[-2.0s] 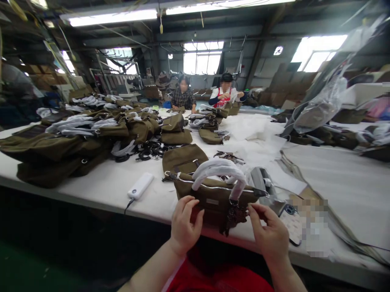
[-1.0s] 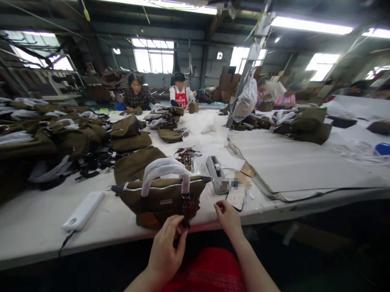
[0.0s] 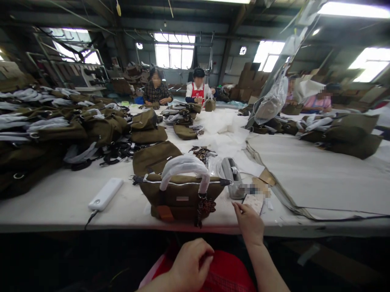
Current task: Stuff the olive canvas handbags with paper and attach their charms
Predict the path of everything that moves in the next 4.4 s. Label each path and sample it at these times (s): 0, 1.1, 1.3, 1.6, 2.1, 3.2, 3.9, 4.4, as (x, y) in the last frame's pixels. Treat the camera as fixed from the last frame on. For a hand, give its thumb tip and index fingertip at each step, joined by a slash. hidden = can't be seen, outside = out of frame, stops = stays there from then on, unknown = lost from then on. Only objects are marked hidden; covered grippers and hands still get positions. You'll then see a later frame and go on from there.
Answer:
leopard-print bag charm: (205, 208) (205, 208) (205, 208) (205, 208) (203, 214) (199, 219) (199, 219) (194, 218)
left hand: (207, 260)/(212, 258) (228, 249)/(235, 244) (221, 248)/(227, 247) (205, 230)/(208, 232) (200, 208)/(199, 203) (198, 210)/(200, 207) (194, 210)/(197, 206) (198, 210)/(199, 206)
right hand: (235, 205)/(235, 205) (238, 254)/(235, 236) (221, 253)/(213, 240) (210, 235)/(206, 240) (204, 213)/(202, 219) (207, 212)/(202, 212) (201, 211)/(196, 213) (199, 209)/(200, 220)

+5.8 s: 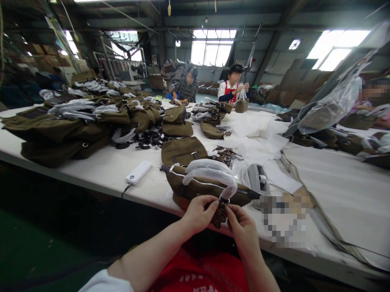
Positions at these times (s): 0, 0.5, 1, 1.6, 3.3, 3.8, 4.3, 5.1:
olive canvas handbag with wrapped handles: (206, 191) (206, 191) (206, 192) (206, 192) (209, 190) (212, 193) (213, 198) (212, 199)
left hand: (218, 201)/(223, 206) (219, 205)/(222, 206) (221, 209)/(220, 208) (212, 200)/(214, 205) (219, 196)/(219, 198) (230, 194)/(223, 197) (241, 203)/(234, 205) unknown
right hand: (225, 208)/(222, 208) (223, 208)/(219, 209) (224, 210)/(221, 212) (224, 205)/(223, 208) (231, 207)/(229, 209) (253, 206)/(244, 208) (250, 203)/(242, 215) (244, 203)/(240, 218)

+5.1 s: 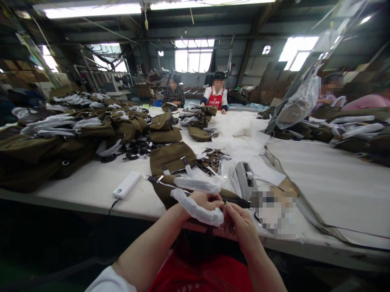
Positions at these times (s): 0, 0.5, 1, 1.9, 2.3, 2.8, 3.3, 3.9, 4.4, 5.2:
leopard-print bag charm: (211, 218) (211, 218) (211, 218) (211, 218) (211, 218) (211, 218) (211, 218) (211, 218) (214, 219) (223, 218)
right hand: (226, 203)/(225, 219) (221, 202)/(222, 217) (224, 201)/(223, 215) (225, 198)/(226, 214) (225, 200)/(226, 215) (222, 201)/(224, 216) (222, 198)/(223, 216) (231, 201)/(225, 203) (216, 186)/(215, 187) (220, 188)/(223, 183)

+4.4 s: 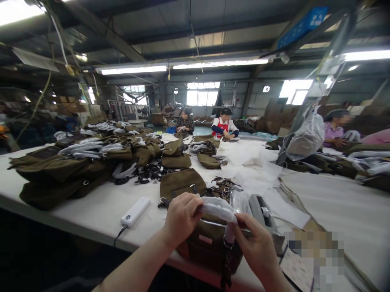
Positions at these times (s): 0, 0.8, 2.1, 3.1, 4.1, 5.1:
olive canvas handbag with wrapped handles: (208, 237) (212, 245) (207, 230) (206, 231) (206, 230) (191, 237)
leopard-print bag charm: (230, 261) (242, 261) (231, 242) (228, 240) (230, 242) (215, 254)
small white wrapping strip: hidden (340, 284) hidden hidden (326, 263) hidden
left hand: (202, 206)/(203, 205) (208, 209)/(200, 213) (204, 190)/(198, 203) (203, 195)/(197, 209) (201, 196)/(195, 209) (186, 207)/(176, 223)
right hand: (230, 221)/(229, 221) (235, 224)/(237, 218) (251, 268)/(253, 285) (258, 261)/(259, 264) (325, 268)/(331, 271) (236, 205)/(236, 210)

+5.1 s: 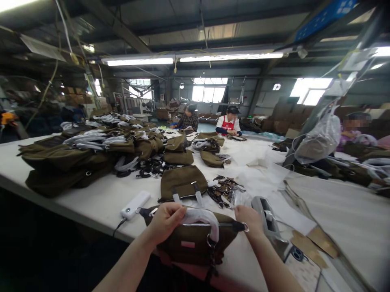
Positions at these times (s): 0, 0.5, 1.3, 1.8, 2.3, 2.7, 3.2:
olive canvas handbag with wrapped handles: (190, 239) (190, 235) (191, 244) (190, 247) (187, 247) stops
leopard-print bag charm: (215, 260) (208, 265) (215, 266) (214, 270) (212, 268) (210, 267) (209, 266)
small white wrapping strip: hidden (211, 226) (208, 201) (208, 203) (201, 206) (204, 209) (204, 202)
left hand: (186, 207)/(175, 222) (193, 187)/(188, 193) (206, 200)/(206, 207) (209, 203)/(202, 213) (204, 203)/(196, 216) (203, 206)/(197, 221) (216, 225)/(207, 203)
right hand: (238, 207)/(238, 211) (212, 230)/(215, 243) (214, 202)/(211, 203) (210, 196)/(209, 193) (206, 207)/(201, 207) (204, 201)/(207, 211) (212, 192)/(211, 198)

